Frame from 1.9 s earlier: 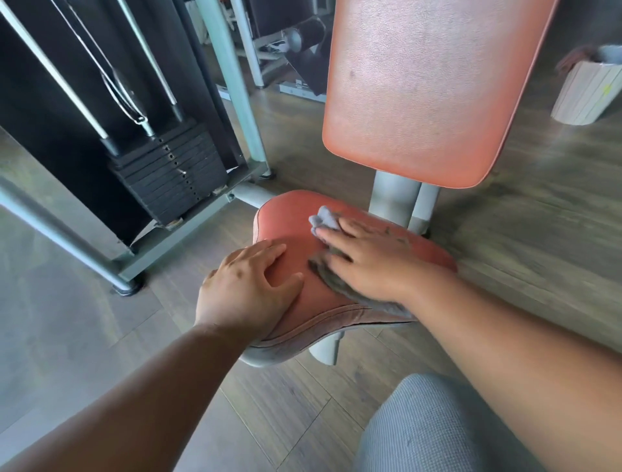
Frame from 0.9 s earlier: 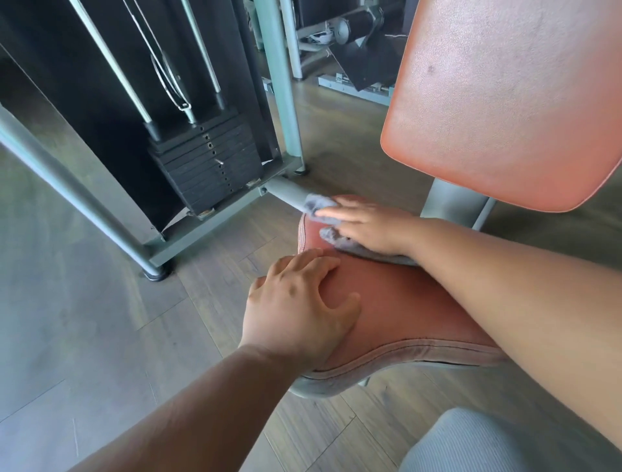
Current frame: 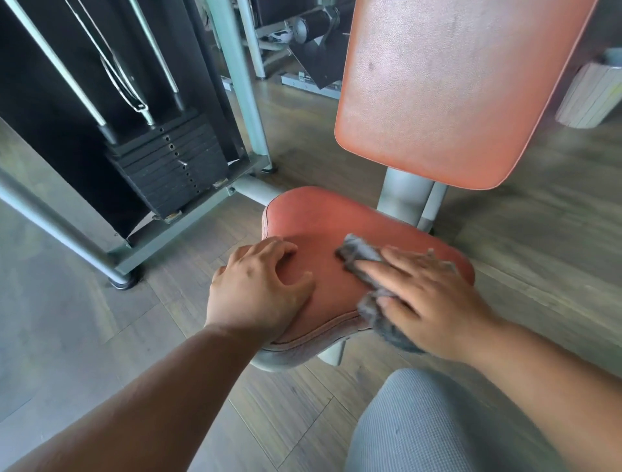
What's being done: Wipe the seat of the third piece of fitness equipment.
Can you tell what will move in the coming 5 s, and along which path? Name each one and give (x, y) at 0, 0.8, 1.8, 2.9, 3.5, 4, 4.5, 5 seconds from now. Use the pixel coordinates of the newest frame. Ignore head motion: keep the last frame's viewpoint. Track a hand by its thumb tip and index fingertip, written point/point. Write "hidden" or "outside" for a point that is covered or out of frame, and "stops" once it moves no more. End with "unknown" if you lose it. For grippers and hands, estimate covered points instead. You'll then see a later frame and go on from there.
gray cleaning cloth: (387, 288) (337, 276) (291, 262) (306, 259) (378, 275) (399, 258) (389, 251) (352, 244)
left hand: (310, 269)/(296, 245) (292, 243)/(288, 223) (313, 237)/(288, 221) (342, 248)/(333, 214) (422, 247)/(403, 228) (303, 273)/(286, 248) (292, 272)/(283, 248) (289, 272)/(282, 245)
right hand: (388, 285)/(369, 258) (302, 258)/(302, 228) (387, 256)/(377, 232) (388, 256)/(378, 234) (425, 223)/(414, 206) (369, 256)/(374, 223) (376, 265)/(365, 236) (350, 259)/(349, 215)

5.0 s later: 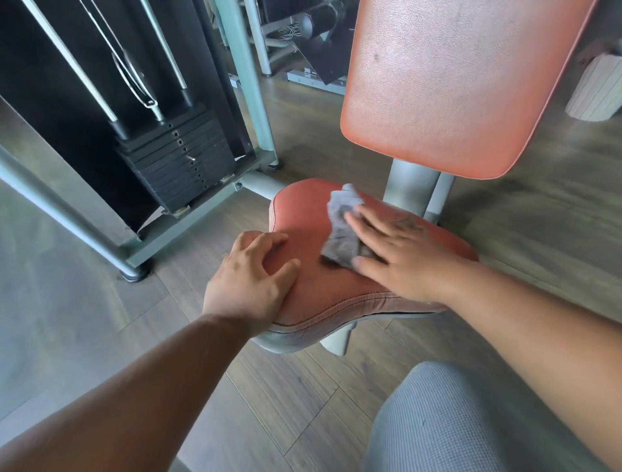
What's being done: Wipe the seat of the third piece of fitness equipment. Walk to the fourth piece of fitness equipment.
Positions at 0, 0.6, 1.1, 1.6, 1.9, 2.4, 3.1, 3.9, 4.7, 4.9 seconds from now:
gray cleaning cloth: (358, 232) (307, 213) (305, 240) hidden hidden hidden hidden outside outside outside
left hand: (296, 257)/(289, 233) (288, 260)/(286, 234) (279, 259)/(286, 238) outside unknown
right hand: (356, 246)/(354, 204) (299, 234)/(294, 209) (295, 252)/(307, 252) unknown

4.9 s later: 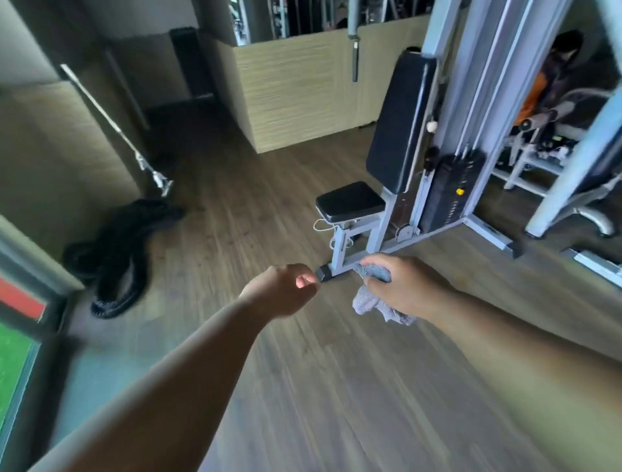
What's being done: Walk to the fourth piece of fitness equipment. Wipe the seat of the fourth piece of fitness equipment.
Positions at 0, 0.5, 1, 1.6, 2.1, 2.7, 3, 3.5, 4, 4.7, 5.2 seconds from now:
gray cleaning cloth: (377, 295) (406, 227) (413, 194) (377, 188) (371, 179) (358, 192) (367, 201) (362, 201) (366, 203) (364, 202) (358, 198)
left hand: (316, 285)/(318, 285) (361, 222)/(361, 224) (376, 195)/(377, 195) (349, 186)/(351, 185) (336, 195)/(325, 193) stops
right hand: (370, 277)/(361, 262) (401, 209)/(395, 205) (408, 184)/(404, 183) (375, 181)/(375, 181) (370, 181)/(369, 178) (352, 192)/(356, 185) (364, 204)/(363, 197) (362, 202)/(359, 197) (365, 205)/(361, 199) (364, 202)/(360, 198) (356, 198)/(351, 192)

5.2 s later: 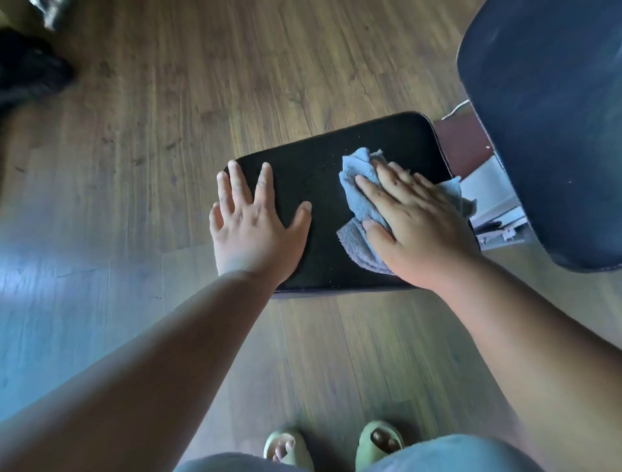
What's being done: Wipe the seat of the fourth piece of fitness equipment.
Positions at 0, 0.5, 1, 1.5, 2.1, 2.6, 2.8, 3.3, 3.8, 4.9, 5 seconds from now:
gray cleaning cloth: (381, 210) (374, 221) (357, 235) (371, 238) (397, 194) (387, 178) (329, 171) (362, 200) (357, 211) (345, 181) (371, 185)
left hand: (302, 200)/(260, 160) (306, 202)/(268, 163) (304, 204)/(268, 164) (303, 207)/(270, 168) (306, 215)/(274, 173) (307, 215)/(275, 173) (308, 213)/(277, 171) (285, 203)/(271, 164) (370, 218)/(343, 182) (378, 194)/(340, 139) (402, 204)/(370, 141)
right hand: (369, 216)/(362, 172) (356, 219)/(338, 177) (336, 234)/(324, 199) (368, 228)/(350, 194) (385, 184)/(370, 152) (378, 174)/(360, 148) (317, 172)/(309, 161) (339, 201)/(321, 184) (422, 208)/(410, 191) (406, 207)/(418, 177) (410, 206)/(422, 171)

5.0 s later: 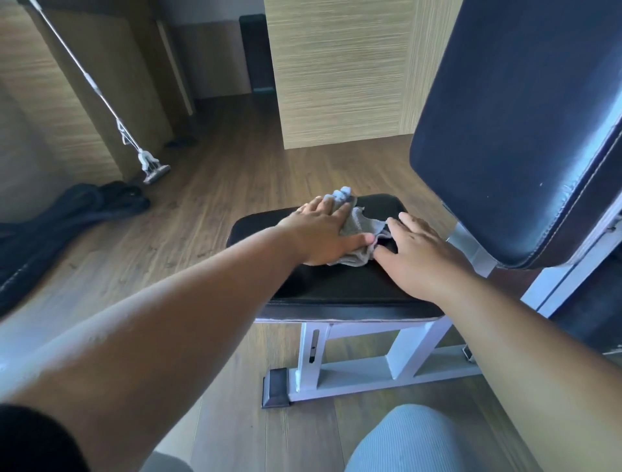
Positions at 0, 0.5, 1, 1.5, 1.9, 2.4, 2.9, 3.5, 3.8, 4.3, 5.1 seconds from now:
gray cleaning cloth: (350, 229) (255, 240) (324, 283) (280, 283) (358, 277) (354, 279) (282, 225) (275, 264) (377, 259) (342, 251) (340, 265)
left hand: (373, 236)/(350, 201) (256, 241)/(246, 217) (345, 310)/(330, 235) (287, 316)/(287, 244) (389, 307)/(359, 231) (375, 312)/(346, 245) (304, 215)/(278, 214) (294, 274)/(292, 235) (387, 237)/(376, 245) (287, 227)/(289, 231) (277, 244)/(277, 235)
right hand: (380, 239)/(391, 221) (379, 242)/(389, 228) (380, 241)/(389, 223) (385, 238)/(389, 216) (389, 239)/(391, 225) (391, 238)/(391, 216) (390, 242)/(393, 215) (390, 241)/(391, 215) (406, 237)/(396, 223) (366, 225)/(377, 189) (334, 251)/(339, 219)

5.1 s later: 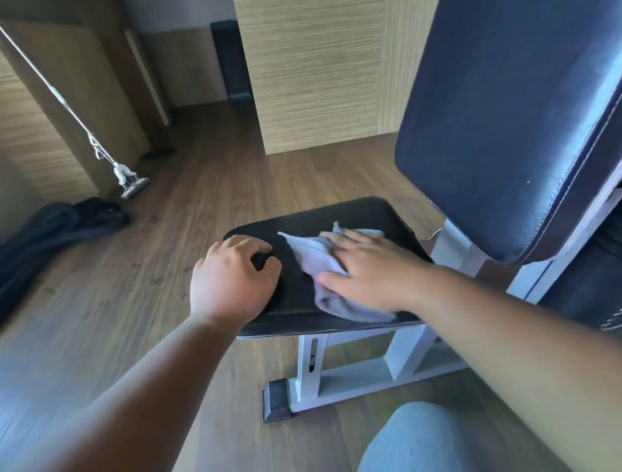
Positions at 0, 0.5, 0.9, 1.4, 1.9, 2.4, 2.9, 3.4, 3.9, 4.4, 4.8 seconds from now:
gray cleaning cloth: (335, 272) (310, 241) (245, 249) (322, 242) (397, 285) (281, 294) (244, 287) (231, 282) (232, 243) (267, 223) (336, 209)
left hand: (269, 256)/(269, 247) (242, 266)/(223, 246) (255, 302)/(211, 252) (267, 322)/(230, 264) (266, 325)/(233, 259) (226, 281)/(218, 251) (194, 261)/(242, 273) (248, 286)/(214, 260) (247, 238)/(239, 250) (296, 200)/(287, 227) (351, 185)/(350, 211)
right hand: (329, 259)/(330, 226) (302, 238)/(289, 242) (231, 244)/(227, 235) (299, 235)/(298, 231) (398, 271)/(391, 259) (277, 311)/(289, 276) (239, 331)/(246, 289) (290, 262)/(270, 243) (323, 265)/(330, 242) (323, 265)/(332, 241) (349, 240)/(358, 217)

